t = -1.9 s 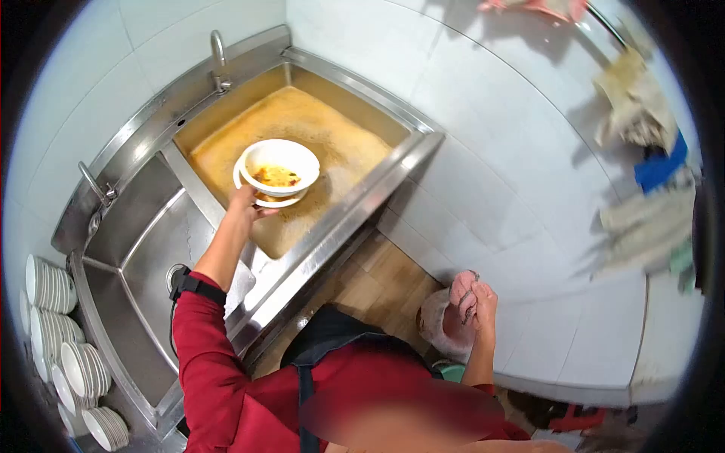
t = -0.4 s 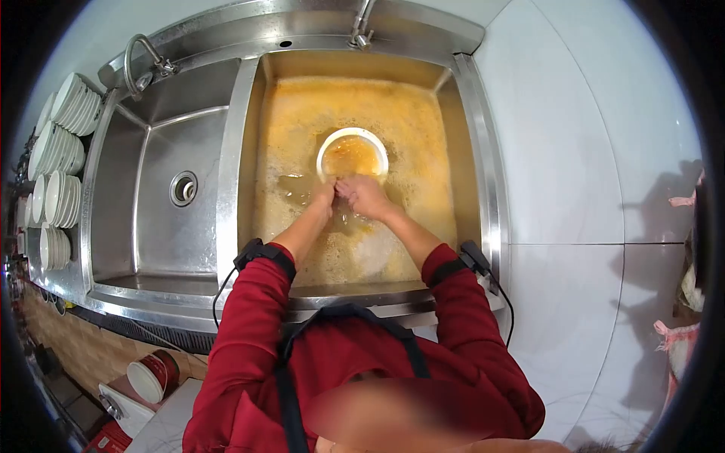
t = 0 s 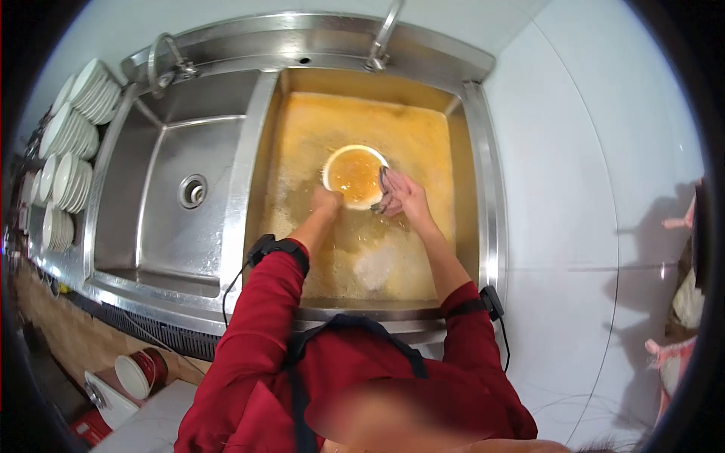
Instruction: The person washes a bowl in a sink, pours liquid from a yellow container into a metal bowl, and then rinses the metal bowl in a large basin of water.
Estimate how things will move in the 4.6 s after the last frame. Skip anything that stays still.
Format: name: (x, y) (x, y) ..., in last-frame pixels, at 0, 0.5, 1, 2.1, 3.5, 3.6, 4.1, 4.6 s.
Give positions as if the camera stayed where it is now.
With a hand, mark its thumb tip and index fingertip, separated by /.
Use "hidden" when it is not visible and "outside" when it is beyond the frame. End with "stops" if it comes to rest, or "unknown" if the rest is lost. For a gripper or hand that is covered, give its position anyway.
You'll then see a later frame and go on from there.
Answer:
small white bowl: (356, 177) (350, 166) (353, 178) (363, 230) (348, 198) (348, 204) (361, 198) (347, 211)
pink dishcloth: (387, 193) (367, 211) (345, 230) (336, 194) (338, 228) (343, 227) (368, 220) (393, 214)
left hand: (337, 194)/(329, 192) (347, 185)/(334, 185) (337, 181)/(323, 169) (349, 221)/(358, 216) (317, 181)/(329, 187) (321, 181)/(334, 191) (325, 174)/(343, 176) (326, 191)/(337, 192)
right hand: (395, 194)/(389, 178) (342, 202)/(340, 193) (346, 224)/(341, 226) (346, 211)/(333, 193) (335, 234)/(334, 221) (347, 241)/(346, 224) (397, 169)/(382, 169) (394, 201)/(391, 208)

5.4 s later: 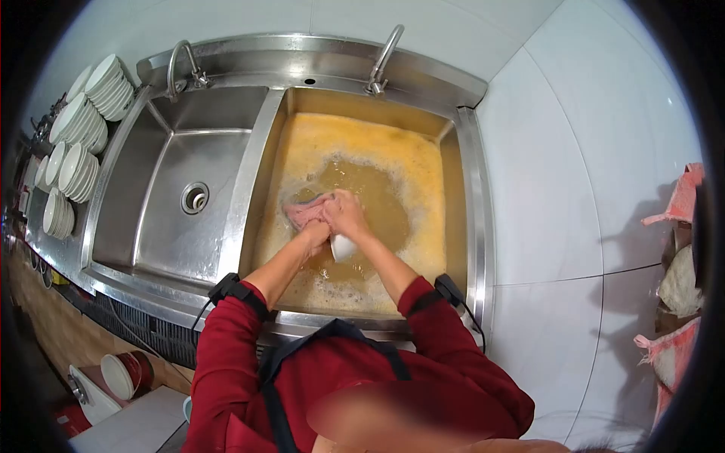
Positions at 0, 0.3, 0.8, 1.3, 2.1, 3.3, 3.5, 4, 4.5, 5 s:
small white bowl: (342, 240) (346, 228) (347, 208) (346, 212) (344, 220) (164, 216) stops
large white bowl: hidden hidden hidden hidden hidden hidden hidden hidden (337, 236) (348, 218)
pink dishcloth: (306, 212) (368, 222) (371, 239) (387, 226) (346, 206) (367, 235) (360, 240) (349, 248) (335, 256) (345, 218)
left hand: (341, 221)/(343, 213) (341, 230)/(345, 219) (355, 242)/(357, 235) (326, 215)/(329, 205) (328, 217)/(331, 213) (162, 224)/(160, 234) (167, 223)/(165, 228) (289, 145)/(287, 138) (337, 217)/(341, 222) (338, 196)/(346, 205)
right hand: (332, 199)/(335, 193) (362, 205)/(361, 210) (377, 212)/(369, 207) (376, 208)/(379, 205) (335, 212)/(343, 207) (332, 247)/(336, 235) (323, 257)/(330, 240) (319, 267)/(324, 259) (332, 245)/(332, 247) (339, 208)/(333, 207)

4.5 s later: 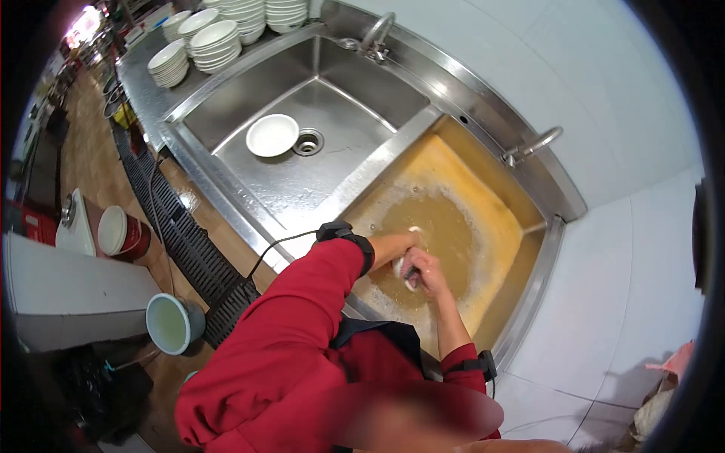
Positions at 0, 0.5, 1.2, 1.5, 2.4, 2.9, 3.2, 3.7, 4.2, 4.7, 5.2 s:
large white bowl: (410, 256) (432, 248) (455, 247) (436, 238) (459, 262) (439, 226) (436, 230) (452, 242) (452, 242) (451, 241) (429, 261)
pink dishcloth: (408, 271) (434, 246) (450, 271) (456, 280) (436, 280) (423, 280) (457, 251) (464, 247) (473, 271) (474, 267) (446, 250)
left hand: (421, 241)/(420, 247) (437, 226)/(436, 236) (456, 216)/(459, 225) (439, 231)/(442, 230) (478, 237)/(474, 246) (434, 203)/(436, 205) (438, 220)/(439, 223) (459, 233)/(461, 231) (424, 261)/(442, 260) (435, 238)/(440, 231) (419, 246)/(427, 244)
right hand: (412, 260)/(410, 262) (435, 236)/(429, 231) (485, 249)/(480, 249) (462, 270)/(462, 268) (470, 222)/(466, 227) (428, 273)/(432, 269) (463, 242)/(460, 239) (469, 237)/(460, 238) (473, 253)/(474, 240) (483, 248)/(479, 252) (444, 245)/(454, 239)

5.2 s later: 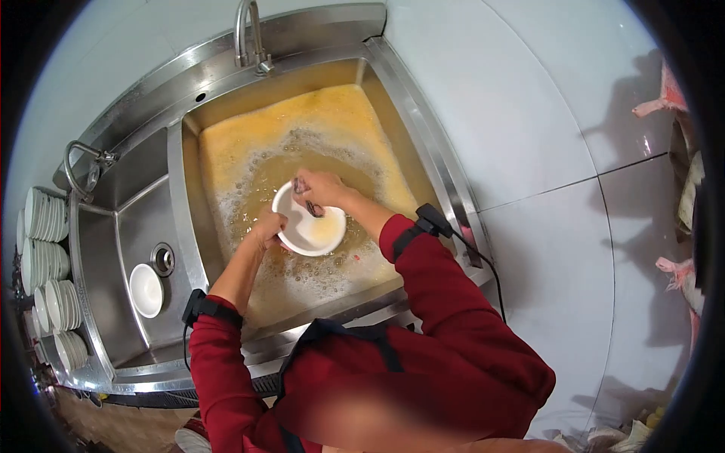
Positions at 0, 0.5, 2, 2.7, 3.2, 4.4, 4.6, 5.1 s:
large white bowl: (309, 220) (289, 188) (313, 219) (311, 203) (264, 206) (184, 295) stops
pink dishcloth: (307, 197) (303, 203) (309, 187) (294, 206) (347, 242) (352, 237) (336, 230) (327, 214)
left hand: (287, 225)/(293, 211) (265, 197)/(256, 165) (299, 225)/(303, 216) (284, 197)/(299, 201) (245, 225)/(243, 189) (164, 286)/(161, 286) (157, 227)/(154, 217) (315, 184)/(342, 190)
right hand: (300, 198)/(302, 181) (300, 191)/(309, 191) (294, 209)/(293, 184) (291, 203)/(287, 200) (336, 235)/(332, 229) (347, 234)/(345, 232) (338, 216)/(334, 218) (325, 208)/(320, 211)

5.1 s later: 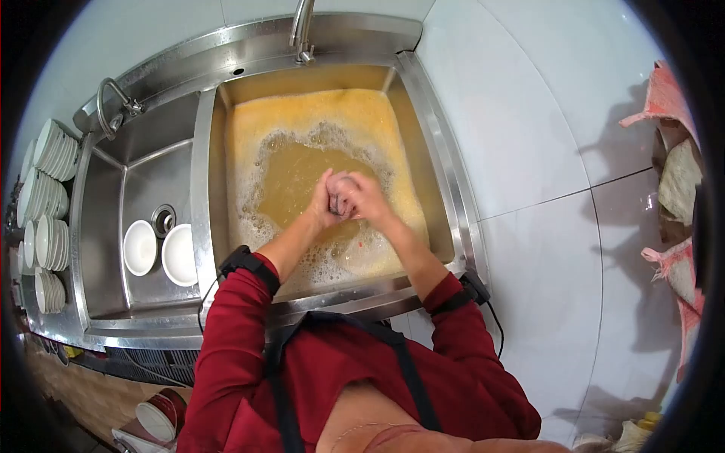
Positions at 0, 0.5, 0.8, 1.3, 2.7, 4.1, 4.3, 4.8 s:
pink dishcloth: (341, 196) (314, 178) (313, 191) (326, 191) (308, 189) (281, 174) (240, 238) (165, 389)
left hand: (333, 169)/(357, 180) (305, 160)/(327, 159) (304, 156)/(324, 161) (316, 166)/(328, 186) (298, 158)/(305, 161) (255, 185)/(274, 184) (215, 218)/(244, 197) (150, 394)/(144, 372)
right hand: (343, 186)/(337, 189) (315, 168)/(315, 164) (305, 161)/(309, 163) (323, 154)/(325, 164) (295, 146)/(302, 150) (285, 168)/(277, 154) (248, 251)/(234, 232) (172, 366)/(167, 358)

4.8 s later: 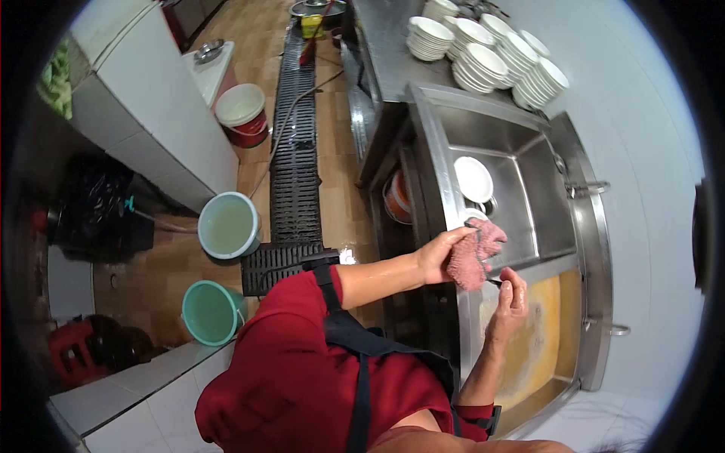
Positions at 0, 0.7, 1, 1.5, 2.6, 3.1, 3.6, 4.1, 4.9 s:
pink dishcloth: (475, 253) (315, 208) (275, 204) (245, 128) (259, 52) (267, 15) (260, 9) (270, 4) (285, 5)
left hand: (471, 228)/(493, 235) (302, 189)/(318, 186) (263, 196)/(275, 190) (241, 122)/(248, 118) (256, 50)/(260, 49) (263, 13)/(269, 14) (256, 7)/(262, 7) (269, 2)/(275, 4) (285, 4)/(289, 5)
right hand: (508, 283)/(506, 273) (386, 201)/(384, 196) (384, 148)/(382, 145) (338, 90)/(338, 91) (339, 28)/(341, 31) (330, 33)/(330, 36) (314, 5)/(314, 8) stops

